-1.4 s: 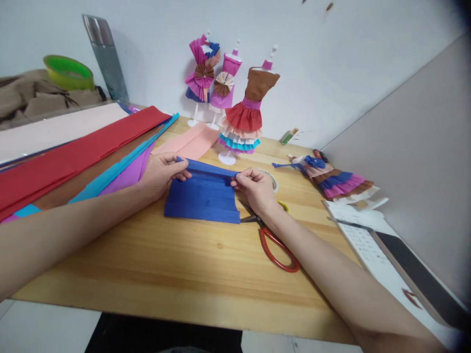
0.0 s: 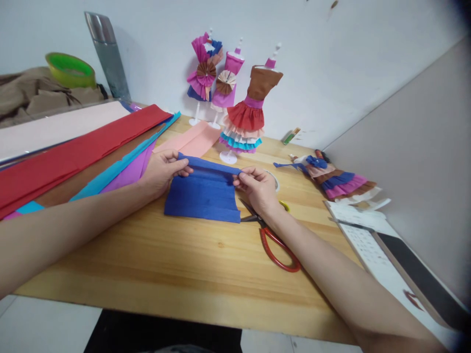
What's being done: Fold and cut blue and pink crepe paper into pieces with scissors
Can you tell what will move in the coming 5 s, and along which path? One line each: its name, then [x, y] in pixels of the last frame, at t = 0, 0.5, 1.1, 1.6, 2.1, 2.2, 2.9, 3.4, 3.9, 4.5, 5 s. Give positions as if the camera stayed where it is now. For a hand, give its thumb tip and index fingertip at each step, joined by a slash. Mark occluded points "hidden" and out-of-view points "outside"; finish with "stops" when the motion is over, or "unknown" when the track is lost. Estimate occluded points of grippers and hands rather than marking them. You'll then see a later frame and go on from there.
scissors with red and yellow handles: [270, 233] [270, 233] [270, 233] [270, 233] [294, 227] [300, 222] [229, 173] [225, 181] stops
left hand: [192, 161]/[182, 162] [192, 161]/[181, 162] [193, 163]/[185, 165] [190, 159]/[179, 161] [192, 161]/[184, 165] [193, 161]/[184, 165] [195, 166]/[187, 168] stops
right hand: [236, 174]/[241, 174] [235, 176]/[240, 172] [243, 169]/[246, 168] [276, 225]/[266, 217] [291, 227]/[289, 221] [301, 223]/[296, 214] [217, 191]/[211, 163] [213, 199]/[209, 175] [214, 194]/[212, 178] [214, 194]/[211, 177] [214, 188]/[212, 176]

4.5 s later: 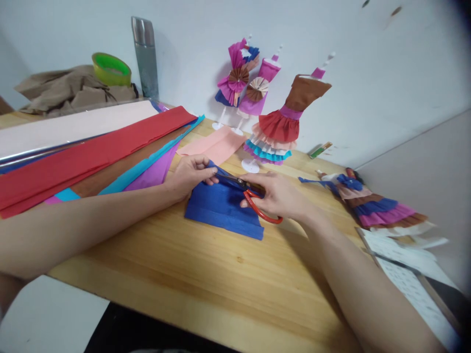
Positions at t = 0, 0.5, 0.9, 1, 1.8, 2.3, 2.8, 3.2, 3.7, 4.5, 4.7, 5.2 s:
scissors with red and yellow handles: [252, 191] [252, 189] [254, 187] [256, 185] [251, 190] [251, 190] [252, 189] [253, 189] [250, 190] [245, 190] [246, 191] [238, 229]
left hand: [220, 171]/[212, 172] [218, 172]/[213, 172] [224, 177]/[218, 175] [223, 174]/[215, 176] [222, 178]/[219, 179] [222, 177]/[218, 180] [221, 178]/[217, 180] [223, 178]/[216, 182] [222, 179]/[219, 182] [222, 181]/[221, 182] [223, 181]/[220, 183] [220, 174]/[217, 178]
right hand: [236, 202]/[233, 184] [237, 196]/[234, 183] [239, 192]/[238, 181] [240, 192]/[242, 181] [235, 197]/[233, 181] [236, 200]/[232, 180] [237, 197]/[234, 186] [239, 195]/[235, 186] [234, 198]/[235, 186] [229, 198]/[228, 187] [229, 197]/[228, 187] [249, 235]/[221, 216]

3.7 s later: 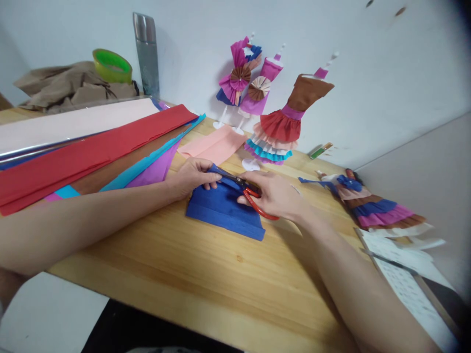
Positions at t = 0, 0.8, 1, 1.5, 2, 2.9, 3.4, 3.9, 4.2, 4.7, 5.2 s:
blue crepe paper sheet: [224, 206] [224, 208] [225, 207] [226, 198] [226, 200] [226, 202] [226, 201] [226, 202] [227, 199] [226, 197] [227, 195]
scissors with red and yellow handles: [250, 189] [246, 190] [246, 190] [238, 228] [224, 254] [229, 251] stops
left hand: [222, 178]/[219, 181] [222, 180]/[221, 181] [223, 180]/[221, 182] [220, 173]/[218, 177] [221, 174]/[219, 178] [222, 174]/[218, 178] [221, 174]/[218, 178] [222, 174]/[218, 178] [222, 169]/[217, 173] [221, 165]/[215, 170] [219, 163]/[214, 169]
right hand: [234, 197]/[235, 185] [229, 197]/[228, 186] [230, 196]/[229, 186] [249, 234]/[222, 215] [233, 247]/[231, 253] [306, 175]/[314, 187] unknown

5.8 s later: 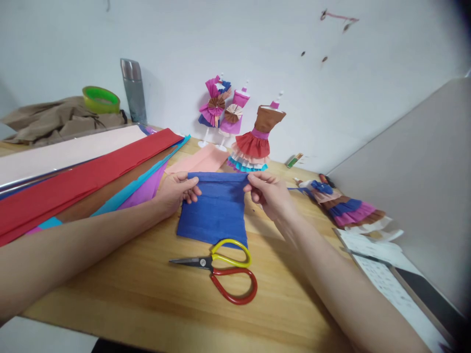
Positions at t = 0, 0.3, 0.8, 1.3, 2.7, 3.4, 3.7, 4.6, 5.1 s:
left hand: [203, 179]/[195, 187] [200, 179]/[196, 185] [196, 175]/[192, 180] [198, 178]/[191, 179] [199, 177]/[192, 180] [196, 176]/[193, 181] [197, 175]/[193, 180] [194, 172]/[192, 163] [194, 179]/[189, 168]
right hand: [244, 175]/[247, 178] [241, 178]/[245, 181] [238, 181]/[241, 186] [234, 184]/[239, 190] [243, 179]/[244, 187] [248, 184]/[246, 181] unknown

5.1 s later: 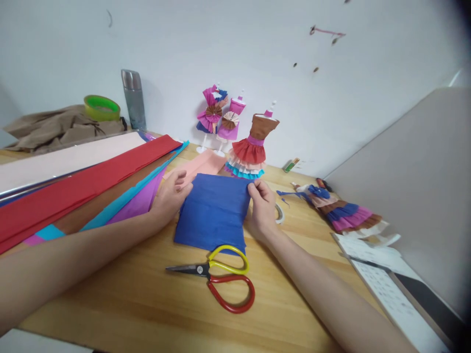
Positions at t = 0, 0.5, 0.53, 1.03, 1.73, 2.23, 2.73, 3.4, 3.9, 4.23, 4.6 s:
left hand: [192, 184]/[187, 173] [194, 184]/[190, 175] [194, 183]/[190, 175] [193, 183]/[191, 175] [198, 192]/[195, 176] [198, 191]/[197, 178] [199, 191]/[199, 176] [197, 190]/[200, 185] [195, 188]/[198, 187] [194, 187]/[196, 185] [192, 186]/[192, 187]
right hand: [247, 185]/[252, 194] [247, 184]/[250, 193] [247, 185]/[249, 192] [241, 188]/[245, 196] [240, 189]/[244, 194] [236, 193]/[248, 175] [232, 196]/[235, 181] [232, 194]/[231, 189] [233, 193]/[231, 193] [234, 193]/[232, 194] [235, 193]/[235, 194]

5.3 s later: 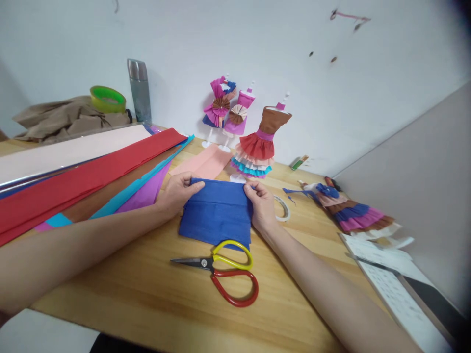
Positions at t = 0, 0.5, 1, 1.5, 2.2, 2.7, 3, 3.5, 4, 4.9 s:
scissors with red and yellow handles: [221, 269] [221, 269] [221, 269] [221, 269] [220, 266] [223, 281] stops
right hand: [243, 185]/[245, 189] [242, 186]/[241, 190] [246, 183]/[245, 187] [245, 186]/[247, 185] [225, 268]/[212, 260] [225, 277]/[225, 275] [226, 207]/[219, 184] [246, 187]/[239, 186] [245, 191]/[240, 191] [245, 199]/[240, 205]

